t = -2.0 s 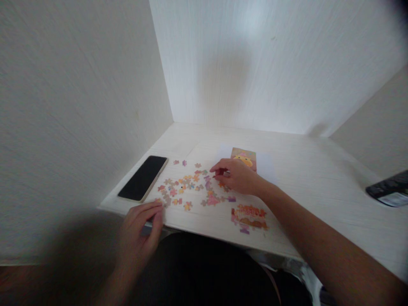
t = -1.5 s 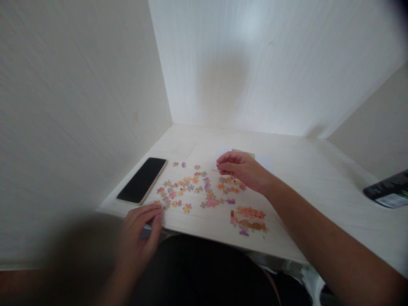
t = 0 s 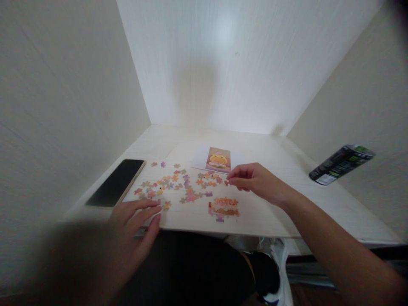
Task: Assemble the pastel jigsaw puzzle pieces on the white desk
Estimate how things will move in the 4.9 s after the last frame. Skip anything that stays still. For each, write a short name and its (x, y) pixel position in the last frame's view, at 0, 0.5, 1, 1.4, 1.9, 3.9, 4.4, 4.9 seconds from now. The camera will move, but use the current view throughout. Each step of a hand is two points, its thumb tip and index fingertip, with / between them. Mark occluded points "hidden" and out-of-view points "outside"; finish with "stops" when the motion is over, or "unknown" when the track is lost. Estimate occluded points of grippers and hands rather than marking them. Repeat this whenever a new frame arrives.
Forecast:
dark pink jigsaw piece: (227, 182) (239, 205) (238, 205) (237, 205) (240, 203) (241, 206) stops
left hand: (160, 218)/(163, 210) (226, 251)/(229, 213) (219, 250)/(228, 213) (222, 248)/(229, 214) (220, 244)/(229, 214) unknown
right hand: (229, 182)/(227, 183) (240, 206)/(242, 208) (241, 207)/(243, 210) (242, 208)/(245, 211) (242, 208)/(247, 206) (219, 159)/(226, 162) (218, 183)/(217, 176) (224, 183)/(219, 180)

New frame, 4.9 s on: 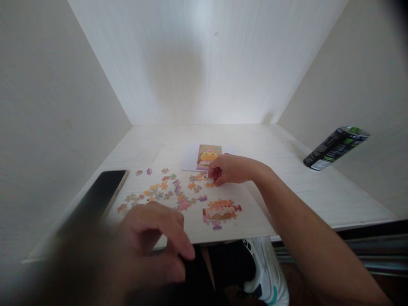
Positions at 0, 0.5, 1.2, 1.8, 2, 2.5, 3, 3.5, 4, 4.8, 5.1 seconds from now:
pink-brown jigsaw piece: hidden (201, 177) (208, 200) (236, 210) (239, 210) (238, 209) (241, 194) (243, 217) (239, 216) (236, 213) (234, 210)
left hand: (181, 260)/(175, 247) (201, 204)/(199, 197) (206, 208)/(210, 197) (218, 220)/(226, 211) (230, 225)/(237, 216) (230, 225)/(235, 219) (229, 224)/(237, 218) (211, 201)/(217, 194) (230, 224)/(242, 211) (232, 225)/(235, 220) (231, 224)/(234, 220)
right hand: (218, 184)/(213, 181) (208, 178)/(203, 177) (212, 207)/(213, 203) (239, 214)/(240, 216) (242, 218)/(245, 220) (241, 215)/(246, 213) (241, 199)/(255, 209) (249, 227)/(249, 217) (242, 224)/(246, 215) (237, 223)/(241, 214) (238, 221)/(243, 212)

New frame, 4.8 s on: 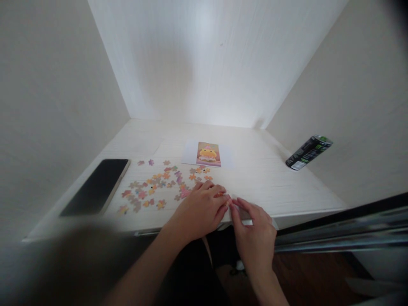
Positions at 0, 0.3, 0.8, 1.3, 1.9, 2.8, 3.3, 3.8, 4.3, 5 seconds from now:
pink-brown jigsaw piece: (231, 201) (229, 198) (230, 198) (231, 198) (236, 177) (173, 161) stops
left hand: (230, 207)/(231, 205) (229, 207)/(230, 205) (228, 210)/(231, 209) (228, 209)/(230, 209) (230, 213)/(234, 208) (228, 213)/(229, 206) (208, 201)/(209, 196) (128, 177)/(132, 179) (143, 195)/(144, 195) (130, 191)/(129, 193)
right hand: (233, 207)/(236, 201) (233, 206)/(237, 200) (232, 205)/(237, 200) (234, 202)/(238, 197) (239, 178)/(243, 171) (182, 158)/(178, 158) (191, 162)/(188, 159) (194, 149)/(195, 150) stops

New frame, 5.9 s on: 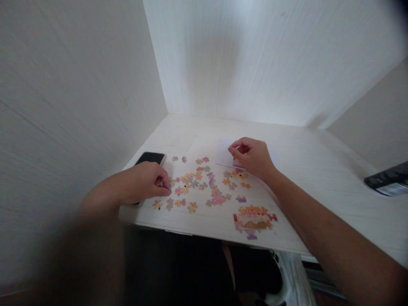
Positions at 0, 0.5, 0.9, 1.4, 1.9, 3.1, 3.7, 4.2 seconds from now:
yellow-orange jigsaw piece: hidden hidden hidden (202, 171) (204, 171) (209, 170) (239, 183) (256, 199)
left hand: (170, 192)/(167, 193) (174, 181)/(173, 183) (199, 173)/(203, 173) (199, 175)/(205, 172) (201, 176)/(206, 171) (207, 172)/(211, 169) (224, 194)/(222, 189) (259, 231)/(260, 225)
right hand: (231, 150)/(231, 151) (224, 161)/(222, 162) (225, 162)/(220, 161) (218, 174)/(211, 173) (218, 174)/(215, 175) (217, 172)/(213, 171) (243, 184)/(243, 186) (259, 202)/(261, 201)

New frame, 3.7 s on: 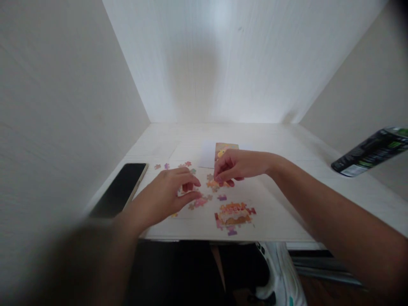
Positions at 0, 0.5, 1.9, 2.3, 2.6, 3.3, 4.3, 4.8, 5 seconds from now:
yellow-orange jigsaw piece: (215, 184) (233, 197) (234, 200) (235, 200) (234, 200) (234, 202) hidden hidden hidden
left hand: (202, 196)/(200, 192) (237, 227)/(239, 222) (234, 225)/(241, 223) (236, 225)/(240, 224) (235, 225)/(239, 225) stops
right hand: (219, 184)/(220, 186) (236, 199)/(239, 198) (238, 200)/(242, 200) (238, 200)/(247, 198) (237, 200)/(245, 199) (232, 204)/(241, 197) stops

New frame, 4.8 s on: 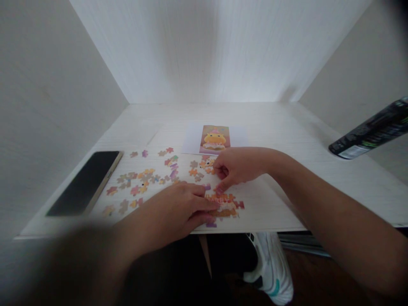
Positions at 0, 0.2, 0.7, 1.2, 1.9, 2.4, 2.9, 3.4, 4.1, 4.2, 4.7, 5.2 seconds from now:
right hand: (218, 193)/(228, 182) (219, 193)/(226, 183) (212, 187)/(230, 180) (214, 190)/(229, 182) (226, 186)/(226, 189) (226, 189)/(221, 191) (222, 186)/(220, 192) (221, 188)/(222, 190) (223, 192)/(215, 193) (221, 191)/(213, 192) (221, 190)/(218, 193) (220, 190)/(223, 184)

